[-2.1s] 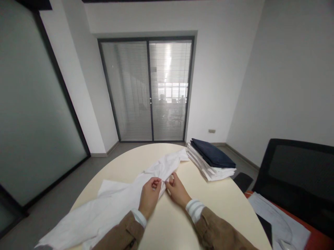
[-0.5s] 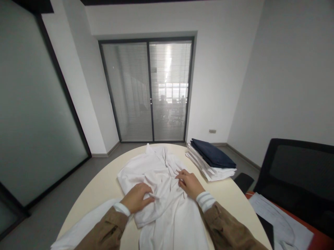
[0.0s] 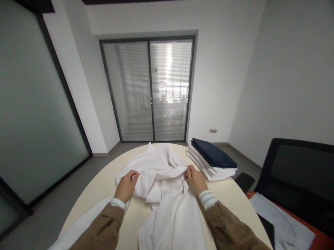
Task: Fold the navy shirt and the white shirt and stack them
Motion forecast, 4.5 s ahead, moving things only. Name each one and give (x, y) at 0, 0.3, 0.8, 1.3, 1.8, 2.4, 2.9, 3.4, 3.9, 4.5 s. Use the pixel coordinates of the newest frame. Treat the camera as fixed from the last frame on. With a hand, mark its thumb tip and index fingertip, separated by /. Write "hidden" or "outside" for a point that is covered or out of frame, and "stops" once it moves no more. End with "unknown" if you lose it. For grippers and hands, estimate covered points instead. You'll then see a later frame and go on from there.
left hand: (139, 173)/(139, 175) (146, 175)/(146, 174) (153, 188)/(151, 169) (154, 193)/(152, 173) (138, 182)/(140, 172) (147, 186)/(148, 182) (147, 187)/(148, 183) (147, 187)/(149, 183) (149, 187)/(150, 181) (136, 178)/(138, 176)
right hand: (186, 170)/(185, 169) (178, 183)/(172, 170) (193, 168)/(191, 161) (171, 195)/(169, 173) (178, 176)/(182, 163) (173, 187)/(173, 169) (174, 179)/(175, 183) (176, 175)/(172, 173) unknown

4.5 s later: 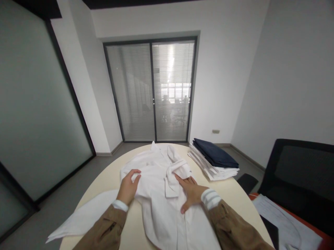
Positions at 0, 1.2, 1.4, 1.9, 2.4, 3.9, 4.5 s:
white long-sleeved shirt: (163, 198) (159, 196) (160, 195) (161, 195) (162, 195) (161, 195) (158, 188)
left hand: (139, 176)/(141, 174) (142, 178)/(136, 172) (136, 175)/(132, 169) (152, 187)/(150, 176) (150, 190)/(148, 178) (148, 191)/(145, 178) (147, 195)/(144, 185)
right hand: (185, 213)/(176, 175) (197, 202)/(180, 187) (200, 208)/(182, 191) (192, 200)/(181, 187) (219, 181)/(208, 178) (185, 170)/(176, 165) unknown

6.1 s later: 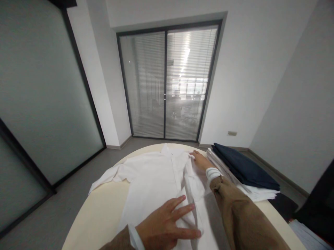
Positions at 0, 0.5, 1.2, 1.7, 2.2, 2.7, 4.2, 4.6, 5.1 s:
white long-sleeved shirt: (165, 193) (174, 204) (174, 208) (174, 209) (173, 208) (172, 208) (170, 202) (169, 200) (168, 196)
left hand: (175, 237)/(198, 237) (168, 205)/(170, 205) (154, 199)/(151, 191) (143, 214)/(152, 196) (142, 216)/(148, 204) (146, 215)/(150, 206) (139, 215)/(140, 208) (138, 213)/(139, 206) (146, 198)/(144, 197)
right hand: (196, 160)/(190, 154) (202, 166)/(202, 165) (194, 178)/(196, 173) (203, 176)/(202, 176) (195, 184)/(192, 177) (183, 185)/(176, 178) (200, 169)/(198, 164) (208, 166)/(206, 166) (201, 159)/(197, 154)

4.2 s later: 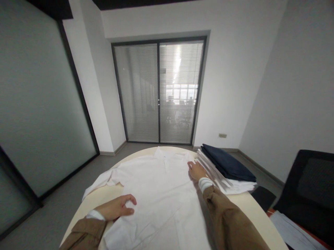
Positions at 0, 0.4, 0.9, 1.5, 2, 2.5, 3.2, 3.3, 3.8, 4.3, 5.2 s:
left hand: (134, 212)/(135, 206) (133, 210)/(134, 205) (140, 196)/(138, 196) (143, 196)/(143, 189) (144, 195)/(146, 183) (141, 194)/(140, 182) (140, 197)/(140, 184) (139, 198)/(140, 184) (140, 202)/(140, 184) (139, 205)/(142, 190) (123, 181)/(123, 181)
right hand: (191, 168)/(189, 164) (197, 165)/(196, 165) (192, 159)/(188, 155) (186, 161)/(187, 153) (181, 166)/(186, 161) (196, 172)/(193, 170) (197, 173)/(194, 171) (199, 172)/(196, 173) (198, 173)/(198, 173) (171, 179)/(174, 170) (167, 200)/(166, 178)

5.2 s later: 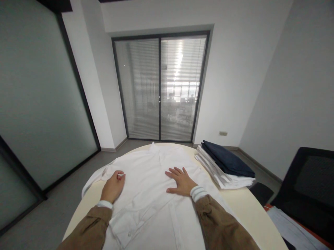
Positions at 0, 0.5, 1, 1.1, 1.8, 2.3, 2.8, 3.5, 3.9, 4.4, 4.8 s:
white long-sleeved shirt: (160, 195) (162, 196) (163, 196) (163, 196) (163, 196) (165, 199) stops
left hand: (125, 175)/(124, 175) (115, 171)/(114, 167) (128, 167)/(124, 158) (135, 171)/(134, 160) (128, 174)/(127, 168) (154, 176)/(156, 168) (147, 182)/(148, 182) (138, 174)/(138, 171) (134, 180)/(136, 172) (134, 179)/(138, 174) (134, 180)/(139, 175)

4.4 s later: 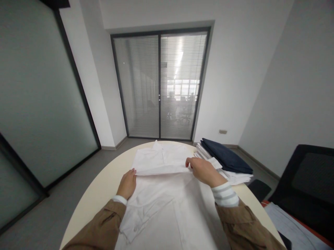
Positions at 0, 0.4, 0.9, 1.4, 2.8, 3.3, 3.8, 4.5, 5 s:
left hand: (134, 175)/(138, 171) (134, 177)/(138, 172) (131, 176)/(135, 171) (125, 176)/(131, 173) (126, 172)/(128, 174) (126, 172)/(127, 174) (126, 172)/(127, 174) (130, 174)/(129, 171) (127, 174)/(126, 175)
right hand: (195, 172)/(187, 168) (197, 183)/(196, 178) (204, 183)/(202, 180) (208, 184)/(201, 179) (163, 168)/(164, 168) (167, 166)/(168, 163) (165, 177)/(163, 170) (190, 175)/(189, 170) (199, 172)/(200, 173)

